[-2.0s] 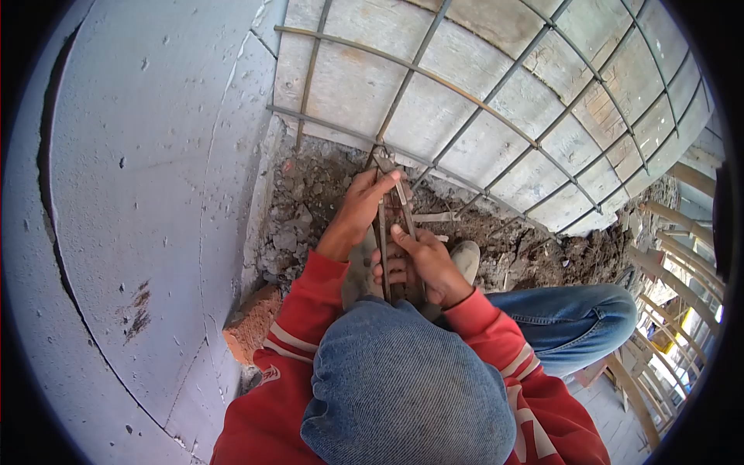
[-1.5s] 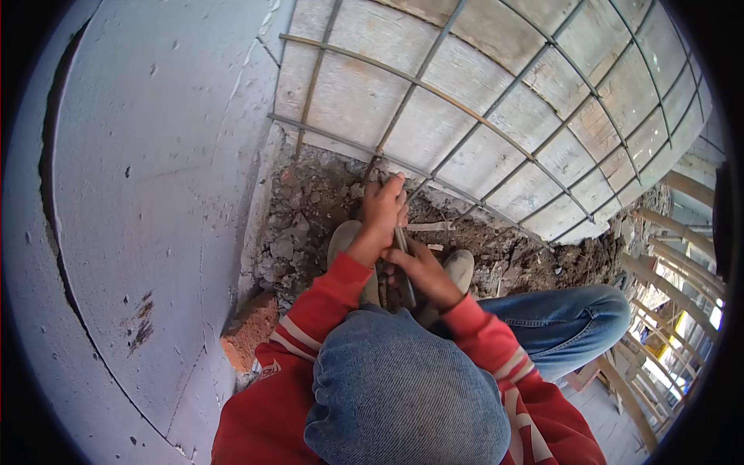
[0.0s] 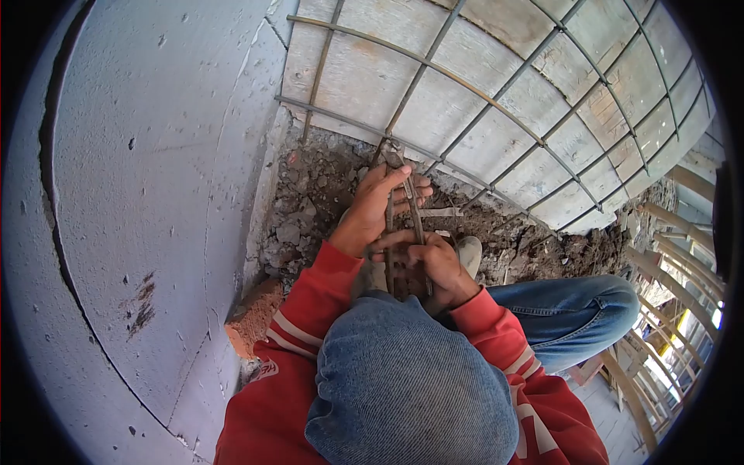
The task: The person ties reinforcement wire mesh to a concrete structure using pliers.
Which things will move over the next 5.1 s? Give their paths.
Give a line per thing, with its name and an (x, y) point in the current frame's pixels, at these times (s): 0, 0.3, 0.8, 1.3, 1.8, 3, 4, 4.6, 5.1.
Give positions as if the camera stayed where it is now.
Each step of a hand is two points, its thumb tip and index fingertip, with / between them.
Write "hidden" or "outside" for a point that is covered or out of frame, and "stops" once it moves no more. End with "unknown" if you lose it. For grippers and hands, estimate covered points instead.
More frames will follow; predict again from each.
long-handled steel pliers: (403, 213) (392, 212) (401, 219) (401, 212) (387, 207) (399, 213) hidden (543, 312) hidden
thin piece of tie wire: hidden hidden hidden hidden hidden hidden (537, 101) (661, 96) (639, 204)
left hand: (405, 167)/(411, 168) (399, 162)/(409, 166) (410, 154)/(406, 173) (419, 160)/(421, 173) (400, 156)/(400, 177) (414, 173)/(408, 185) (561, 89)/(548, 101) (675, 102)/(658, 98) (660, 190)/(651, 191)
right hand: (408, 254)/(393, 245) (386, 246)/(379, 243) (386, 241)/(386, 246) (382, 240)/(386, 249) (359, 235)/(368, 254) (394, 239)/(383, 253) unknown

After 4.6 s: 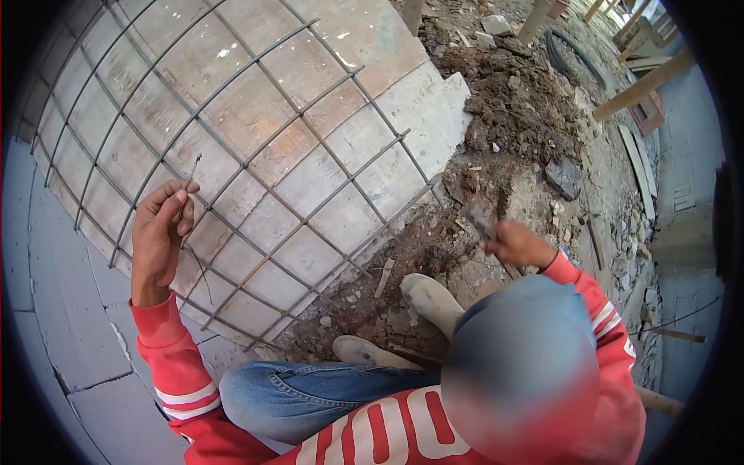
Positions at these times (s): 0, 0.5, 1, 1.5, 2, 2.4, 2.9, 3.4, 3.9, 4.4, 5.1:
thin piece of tie wire: (186, 215) (301, 191) (296, 192) (291, 194) (285, 161) (257, 247) (283, 289) (283, 258) (281, 266) (272, 258) (261, 266)
left hand: (185, 189)/(198, 188) (288, 152)/(299, 155) (309, 155)/(321, 158) (282, 193)/(295, 189) (275, 145)/(276, 157) (242, 231)/(249, 237) (275, 298)/(269, 293) (272, 261)/(274, 256) (269, 268)/(269, 269) (264, 267)/(266, 268) (274, 265)/(268, 264)
right hand: (483, 248)/(494, 250) (430, 214)/(415, 177) (334, 186)/(328, 173) (319, 193)/(317, 188) (308, 174)/(302, 169) (272, 244)/(267, 250) (318, 257)/(309, 254) (300, 257)/(288, 256) (285, 255)/(286, 262) (279, 250)/(278, 256) (246, 263)/(251, 260)

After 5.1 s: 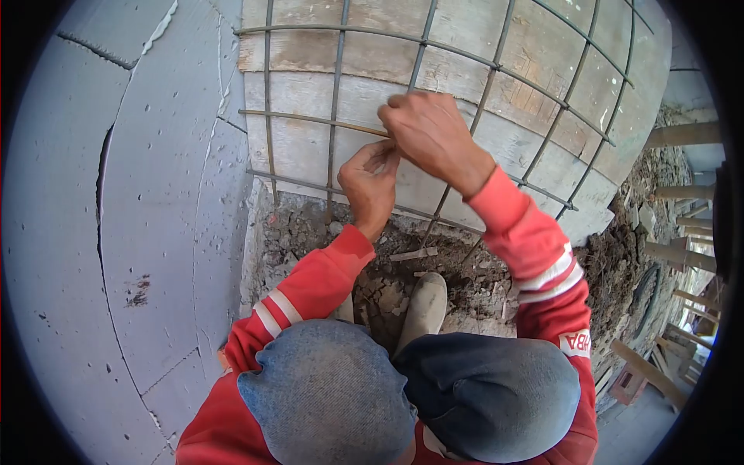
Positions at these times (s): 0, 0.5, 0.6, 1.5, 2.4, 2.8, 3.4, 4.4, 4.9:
thin piece of tie wire: (393, 139) (385, 123) (385, 113) (394, 126) (402, 130) (401, 135) (402, 138) (399, 146) (395, 154)
right hand: (397, 123)/(404, 127) (376, 110)/(381, 112) (392, 113)/(397, 115) (413, 147)/(399, 144) (420, 144)/(426, 141) (418, 139)/(416, 130) (418, 145)/(421, 142) (403, 189)/(403, 184) (394, 199)/(398, 193)

